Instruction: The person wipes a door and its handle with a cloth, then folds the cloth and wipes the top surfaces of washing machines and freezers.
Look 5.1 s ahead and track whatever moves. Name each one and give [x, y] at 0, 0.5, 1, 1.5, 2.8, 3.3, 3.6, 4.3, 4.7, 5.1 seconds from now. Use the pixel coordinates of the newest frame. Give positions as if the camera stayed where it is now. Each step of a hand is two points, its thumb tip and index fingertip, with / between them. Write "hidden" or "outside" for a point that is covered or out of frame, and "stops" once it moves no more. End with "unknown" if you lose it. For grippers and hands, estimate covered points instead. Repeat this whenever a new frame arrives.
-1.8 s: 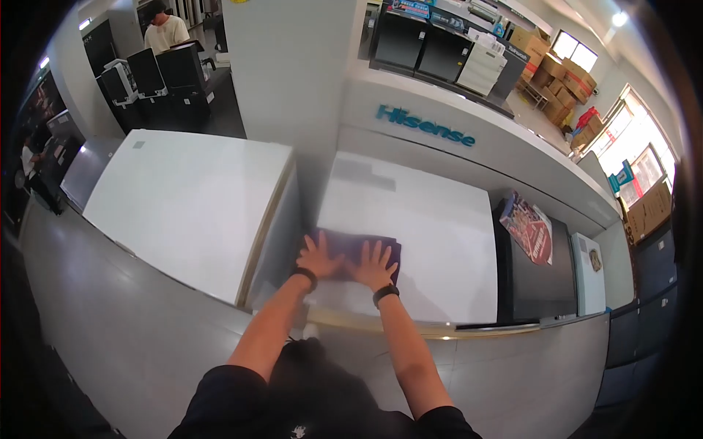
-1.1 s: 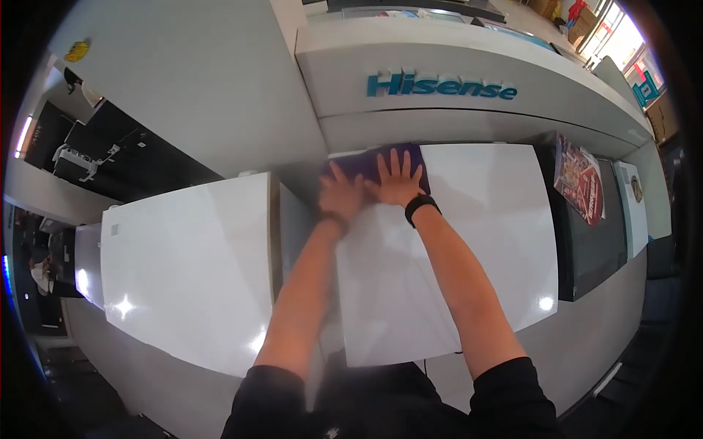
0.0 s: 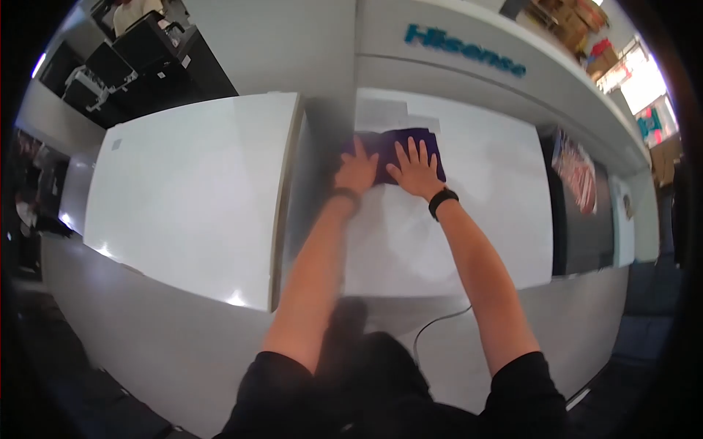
folded purple cloth: [391, 156] [388, 258] [346, 301] [223, 269] [252, 134] [257, 107] [250, 139] [209, 261] [193, 272] [190, 220]
left hand: [374, 157]/[355, 139] [364, 263]/[342, 247] [336, 324]/[326, 303] [214, 277]/[199, 252] [248, 149]/[242, 128] unknown

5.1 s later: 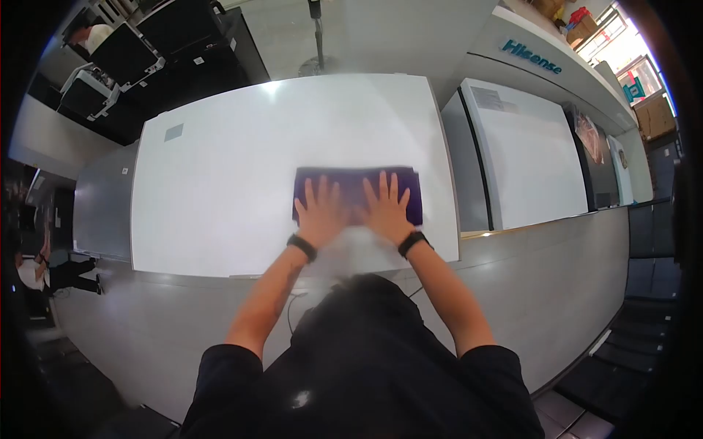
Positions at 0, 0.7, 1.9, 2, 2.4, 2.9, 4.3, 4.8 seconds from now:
folded purple cloth: [357, 196] [340, 95] [307, 239] [303, 247] [297, 243] [285, 150] [248, 179] [230, 245]
left hand: [347, 211]/[333, 183] [329, 103]/[317, 86] [296, 250]/[284, 223] [290, 261]/[279, 234] [290, 258]/[279, 231] [275, 164]/[267, 141] [239, 191]/[233, 167] [220, 257]/[212, 231]
right hand: [358, 209]/[369, 180] [334, 100]/[347, 81] [309, 252]/[321, 225] [306, 261]/[317, 234] [293, 256]/[305, 224] [281, 162]/[296, 136] [253, 191]/[263, 165] [239, 254]/[245, 231]

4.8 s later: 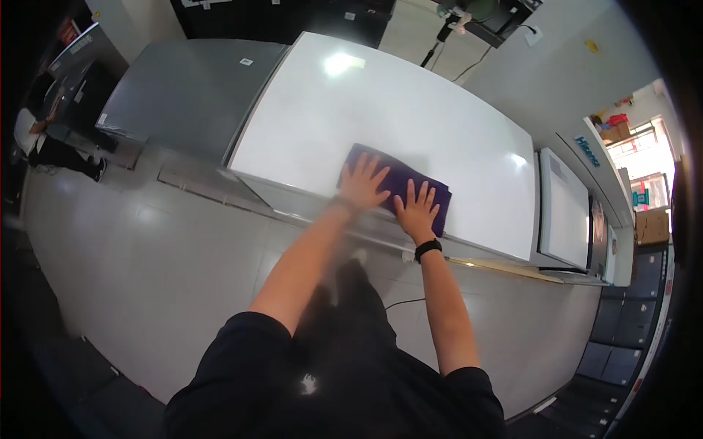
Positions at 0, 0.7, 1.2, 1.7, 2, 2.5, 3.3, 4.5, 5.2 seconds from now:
folded purple cloth: [395, 188] [393, 173] [400, 116] [400, 75] [400, 72] [382, 114] [335, 177] [341, 57] [319, 77]
left hand: [388, 194]/[385, 167] [382, 180]/[380, 154] [392, 120]/[388, 101] [390, 74]/[388, 61] [391, 72]/[387, 60] [372, 115]/[367, 95] [321, 187]/[321, 160] [329, 62]/[330, 48] [307, 83]/[306, 67]
right hand: [396, 201]/[412, 182] [390, 184]/[408, 166] unknown

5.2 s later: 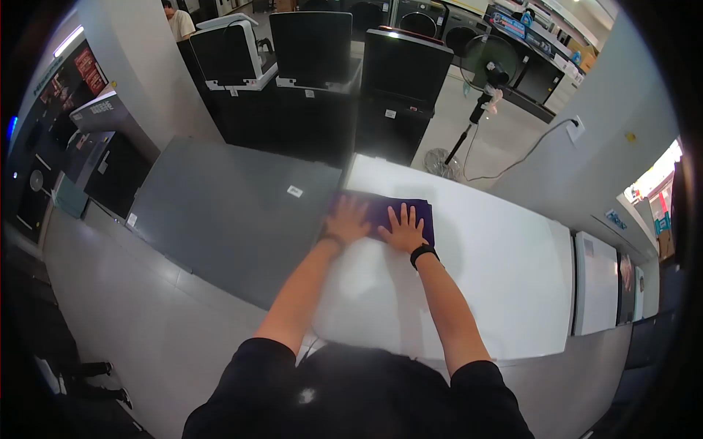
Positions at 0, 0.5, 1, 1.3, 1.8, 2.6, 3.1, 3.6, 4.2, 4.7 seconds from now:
folded purple cloth: [380, 218] [365, 279] [354, 318] [352, 331] [346, 333] [260, 293] [264, 279] [283, 230] [303, 185] [294, 197]
right hand: [379, 229]/[391, 208] [363, 295]/[378, 269] [355, 333]/[369, 307] [355, 344]/[366, 320] [338, 336]/[354, 314] [273, 312]/[290, 294] [269, 287]/[290, 272] [287, 233]/[310, 219] [307, 186]/[329, 173] [299, 203]/[320, 191]

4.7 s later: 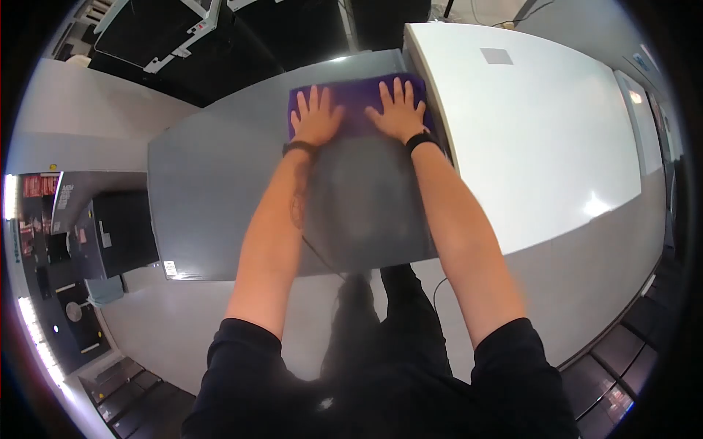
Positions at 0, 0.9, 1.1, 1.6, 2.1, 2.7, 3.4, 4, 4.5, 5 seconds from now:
folded purple cloth: [357, 108] [338, 251] [334, 247] [309, 169] [291, 98] [282, 116] [247, 248] [230, 223] [209, 143] [206, 122]
right hand: [370, 110]/[385, 85] [350, 259]/[371, 229] [345, 253]/[366, 222] [314, 172]/[336, 140] [297, 96]/[315, 70] [287, 116]/[303, 88] [255, 255]/[265, 228] [236, 224]/[248, 197] [212, 141]/[226, 114] [209, 119]/[222, 96]

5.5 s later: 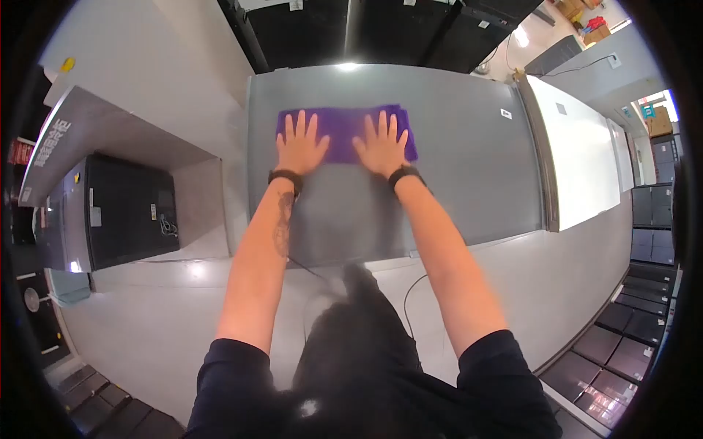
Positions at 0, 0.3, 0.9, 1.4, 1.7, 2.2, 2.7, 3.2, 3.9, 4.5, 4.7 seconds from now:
folded purple cloth: [345, 135] [333, 204] [313, 239] [296, 169] [292, 125] [289, 90] [271, 156] [207, 289] [102, 294] [83, 256] [85, 261]
left hand: [326, 141]/[312, 117] [313, 212]/[297, 185] [295, 248]/[280, 220] [277, 175]/[261, 150] [273, 125]/[258, 105] [262, 98]/[253, 79] [243, 181]/[244, 175] [196, 293]/[199, 285] [100, 301]/[98, 295] [80, 262]/[75, 252] [86, 269]/[81, 258]
right hand: [357, 141]/[371, 118] [344, 212]/[359, 183] [323, 244]/[339, 214] [299, 172]/[320, 146] [292, 127]/[313, 104] [282, 90]/[302, 70] [262, 160]/[271, 135] [216, 282]/[219, 276] [100, 286]/[99, 280] [88, 264]/[83, 250] [92, 274]/[86, 260]

